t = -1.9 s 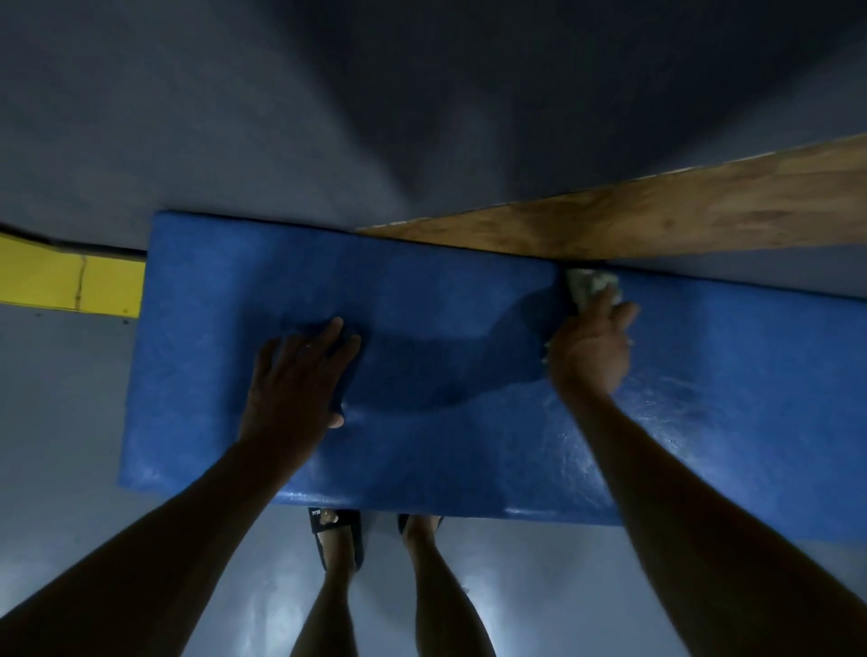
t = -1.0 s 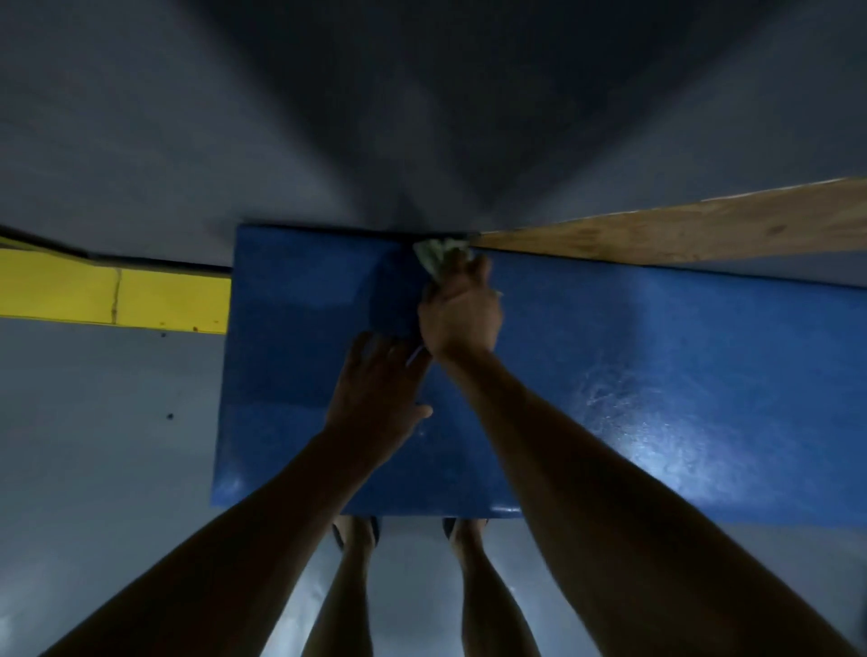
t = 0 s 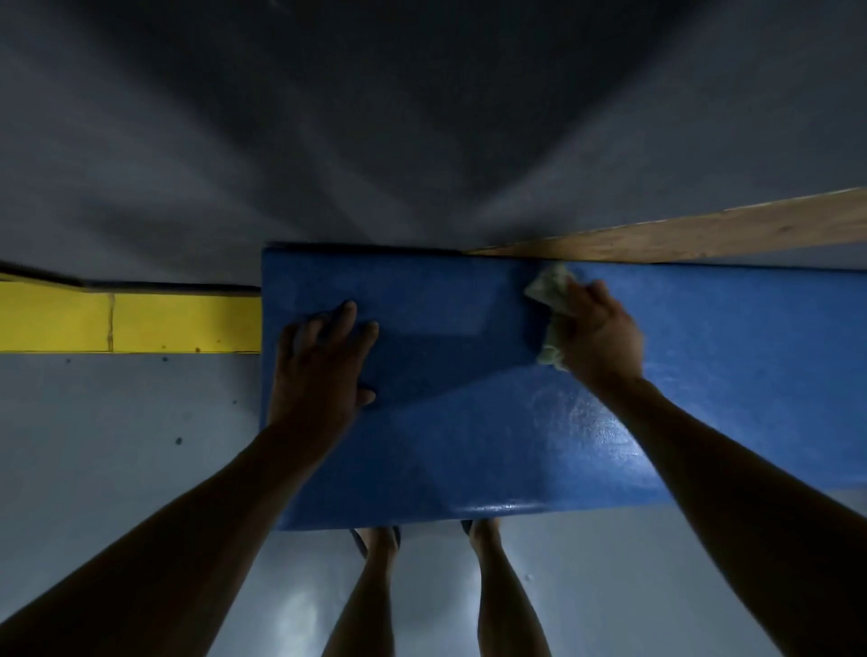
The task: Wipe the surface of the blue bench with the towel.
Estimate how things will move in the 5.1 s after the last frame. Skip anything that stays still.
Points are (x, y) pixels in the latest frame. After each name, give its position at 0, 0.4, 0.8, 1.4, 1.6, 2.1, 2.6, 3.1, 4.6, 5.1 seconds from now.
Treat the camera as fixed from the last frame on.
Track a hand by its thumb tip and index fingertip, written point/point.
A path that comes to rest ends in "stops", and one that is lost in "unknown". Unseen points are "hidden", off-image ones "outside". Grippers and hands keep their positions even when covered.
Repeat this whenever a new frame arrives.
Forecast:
light green towel: (553, 306) (407, 337) (558, 331) (580, 367) (436, 410) (531, 415) (630, 462) (559, 500) (507, 475) (520, 477)
left hand: (367, 397)/(365, 326) (370, 399)/(366, 326) (370, 400)/(366, 327) (372, 396)/(367, 328) (373, 397)/(368, 329) (354, 454)/(361, 415) (358, 481)/(369, 439) (361, 487)/(371, 442) (271, 505)/(294, 460) (254, 505)/(297, 455)
right hand: (564, 317)/(566, 285) (411, 380)/(422, 331) (554, 365)/(582, 326) (571, 408)/(604, 367) (439, 451)/(453, 397) (521, 458)/(550, 413) (636, 495)/(652, 449) (589, 529)/(580, 479) (494, 513)/(528, 467) (525, 506)/(548, 463)

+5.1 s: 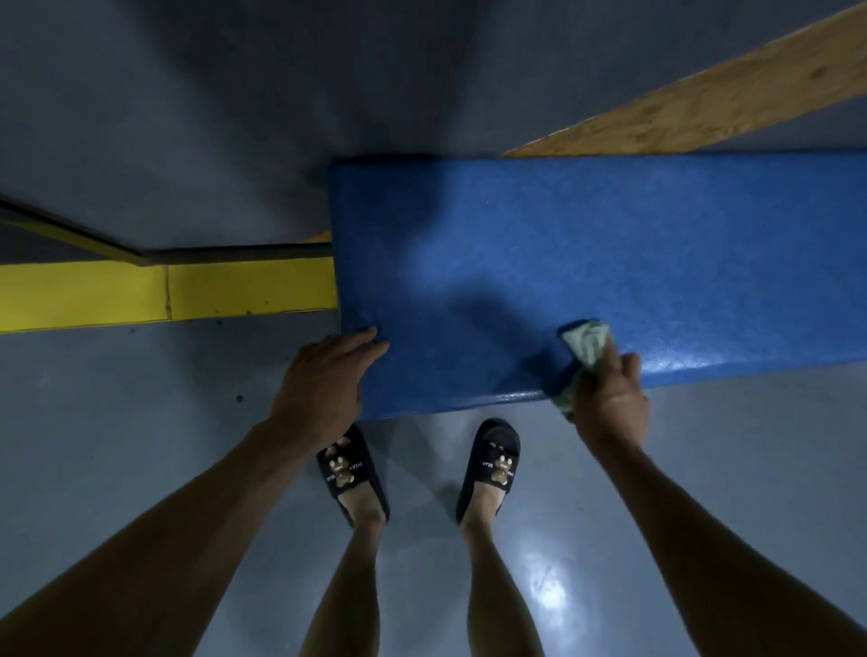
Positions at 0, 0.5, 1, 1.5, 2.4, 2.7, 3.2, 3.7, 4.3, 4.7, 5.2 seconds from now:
light green towel: (584, 352) (441, 374) (412, 340) (416, 299) (539, 199) (402, 212) (433, 169) (495, 169) (470, 173) (354, 167) (316, 210)
left hand: (348, 387)/(380, 343) (347, 377)/(377, 344) (351, 374)/(379, 342) (356, 345)/(373, 317) (371, 333)/(372, 277) (370, 331)/(375, 274) (371, 325)/(374, 272) (371, 324)/(372, 271) (370, 320)/(372, 267) (365, 328)/(363, 275) (325, 332)/(327, 304)
right hand: (592, 375)/(609, 336) (461, 421)/(455, 352) (428, 387)/(435, 331) (419, 344)/(435, 291) (546, 221)/(569, 172) (414, 233)/(414, 180) (445, 195)/(456, 163) (506, 192)/(515, 167) (487, 188)/(490, 143) (370, 175)/(366, 153) (354, 206)/(325, 193)

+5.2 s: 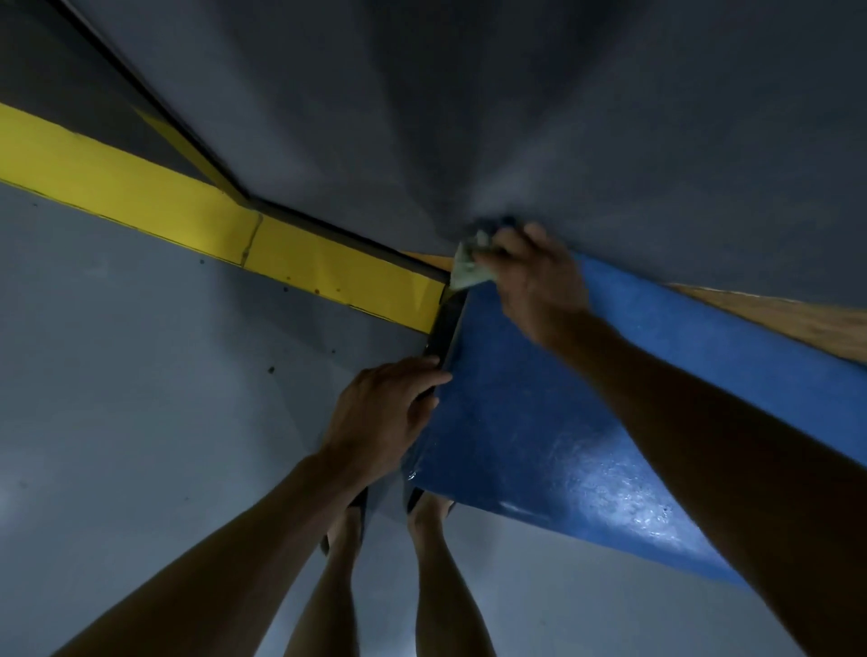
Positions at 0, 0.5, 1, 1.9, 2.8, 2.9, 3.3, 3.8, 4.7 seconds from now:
light green towel: (471, 263) (452, 325) (448, 371) (511, 380) (408, 463) (420, 456) (440, 460) (417, 389) (395, 454)
left hand: (436, 396)/(449, 367) (403, 398)/(426, 388) (394, 417)/(414, 416) (383, 428)/(408, 422) (396, 440)/(413, 427) (377, 439)/(400, 429) (349, 434)/(375, 423) (330, 427)/(363, 416) (347, 414)/(374, 405)
right hand: (511, 277)/(489, 252) (498, 334)/(460, 317) (486, 376)/(461, 355) (514, 403)/(527, 379) (404, 502)/(414, 458) (433, 486)/(437, 443) (445, 486)/(445, 453) (432, 425)/(424, 396) (422, 472)/(399, 451)

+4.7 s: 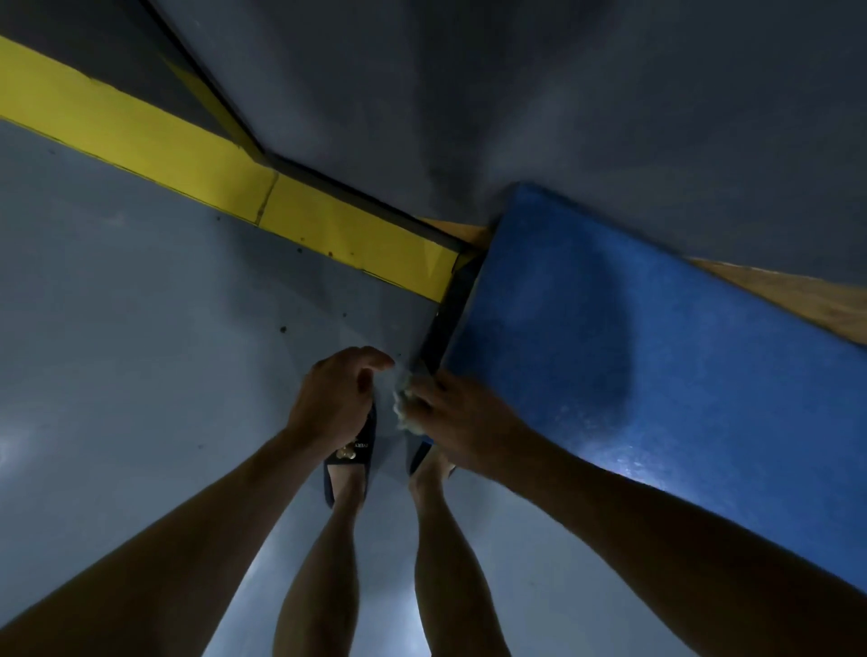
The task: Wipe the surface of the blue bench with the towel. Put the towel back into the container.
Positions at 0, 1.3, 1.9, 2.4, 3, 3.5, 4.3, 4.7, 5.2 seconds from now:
light green towel: (408, 408) (475, 403) (662, 507) outside outside outside outside outside outside
left hand: (362, 367)/(389, 360) (440, 375)/(469, 351) (490, 482)/(522, 466) (703, 594)/(739, 602) outside unknown
right hand: (433, 426)/(411, 405) (475, 453)/(485, 395) (650, 548)/(686, 499) (821, 656)/(842, 641) outside outside outside outside outside

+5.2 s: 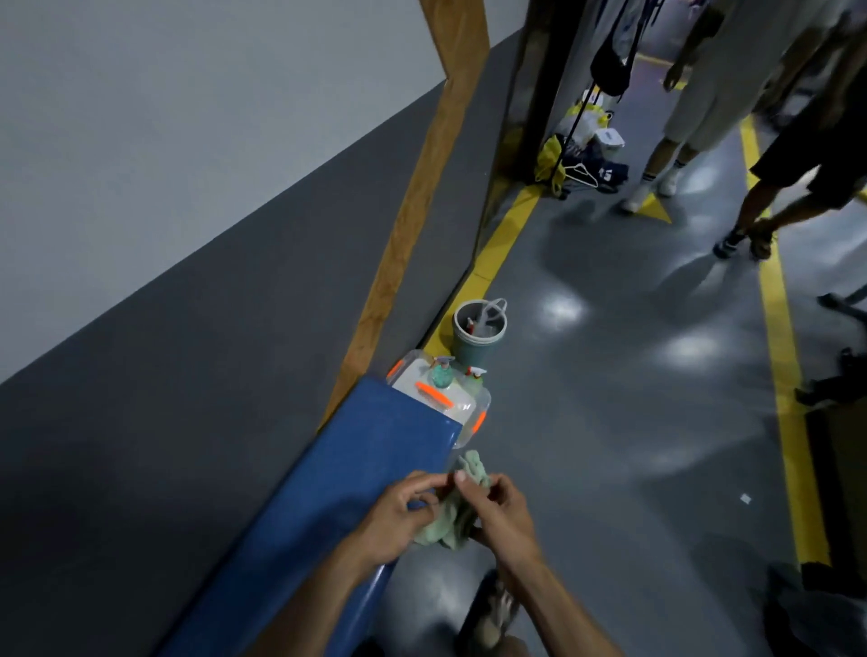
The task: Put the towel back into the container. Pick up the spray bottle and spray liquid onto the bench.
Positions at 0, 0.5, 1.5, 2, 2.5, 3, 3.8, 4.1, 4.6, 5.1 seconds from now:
light green towel: (454, 504) (513, 376) (478, 388) (459, 404) stops
teal translucent spray bottle: (440, 374) (440, 374) (440, 374) (440, 374) (441, 375) (448, 361) (456, 326) (456, 321) (453, 330) (434, 340)
left hand: (433, 516)/(455, 483) (488, 393)/(500, 373) (453, 387)/(455, 373) (448, 392)/(450, 381) (447, 395)/(450, 384) (449, 352)/(442, 349) (449, 303)/(446, 304) (442, 306)/(439, 308) (433, 318)/(434, 322) (406, 324)/(418, 341)
right hand: (454, 477)/(471, 495) (529, 354)/(528, 359) (485, 366)/(484, 366) (456, 371)/(460, 359) (446, 367)/(443, 366) (449, 353)/(446, 361) (461, 320)/(443, 303) (446, 316)/(435, 317) (442, 329)/(439, 331) (427, 343)/(416, 346)

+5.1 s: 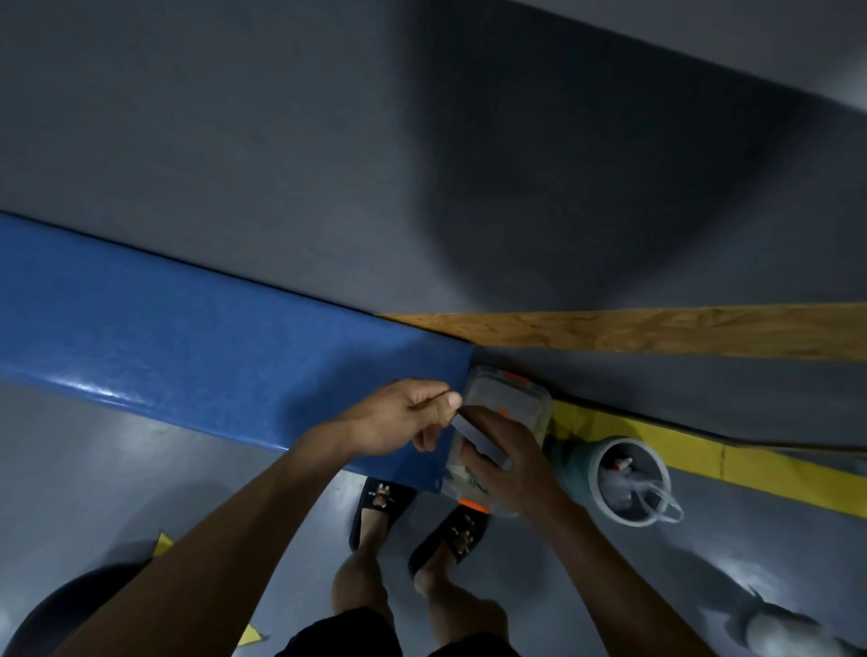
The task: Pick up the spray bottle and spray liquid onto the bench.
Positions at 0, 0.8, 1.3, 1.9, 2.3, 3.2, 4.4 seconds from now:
teal translucent spray bottle: (481, 446) (520, 509) (539, 542) (544, 484) (528, 460) (396, 545) (333, 457)
left hand: (461, 396)/(443, 426) (398, 486)/(409, 514) (408, 519)/(415, 544) (399, 514)/(411, 540) (366, 521)/(380, 543) (194, 506)/(213, 527) (123, 442)/(156, 457)
right hand: (464, 437)/(455, 420) (502, 515)/(488, 490) (503, 522)/(494, 501) (514, 441)/(511, 430) (497, 416)/(491, 403) (367, 513)/(362, 506) (296, 438)/(297, 436)

